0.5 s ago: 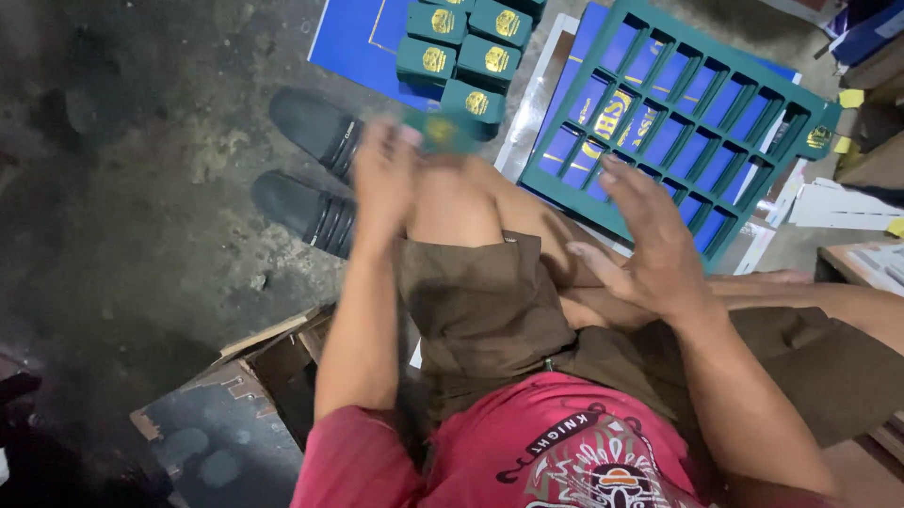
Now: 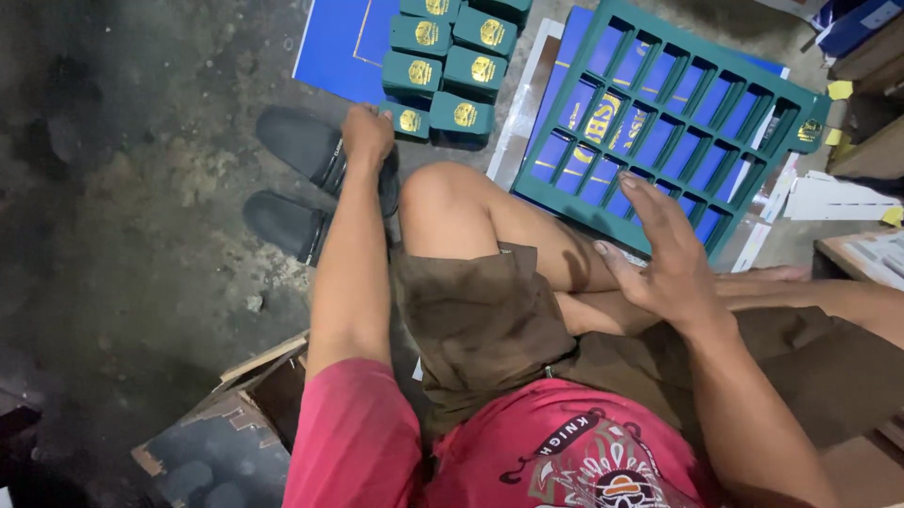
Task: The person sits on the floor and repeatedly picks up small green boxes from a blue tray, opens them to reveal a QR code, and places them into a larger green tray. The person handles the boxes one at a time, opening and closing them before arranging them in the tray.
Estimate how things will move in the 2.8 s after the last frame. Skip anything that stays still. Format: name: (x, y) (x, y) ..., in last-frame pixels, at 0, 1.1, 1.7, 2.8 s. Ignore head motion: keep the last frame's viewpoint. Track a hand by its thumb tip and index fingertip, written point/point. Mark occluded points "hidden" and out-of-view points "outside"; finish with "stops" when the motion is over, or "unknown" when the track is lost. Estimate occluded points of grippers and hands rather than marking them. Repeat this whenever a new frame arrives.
small green box with gold logo: (407, 121) (553, 182) stops
large green grid tray: (664, 130) (722, 157) (732, 152) hidden
left hand: (388, 113)/(378, 114) (561, 163)/(549, 148) (558, 156)/(549, 143) outside
right hand: (597, 242)/(624, 180) (735, 241)/(757, 242) (749, 220)/(790, 224) unknown

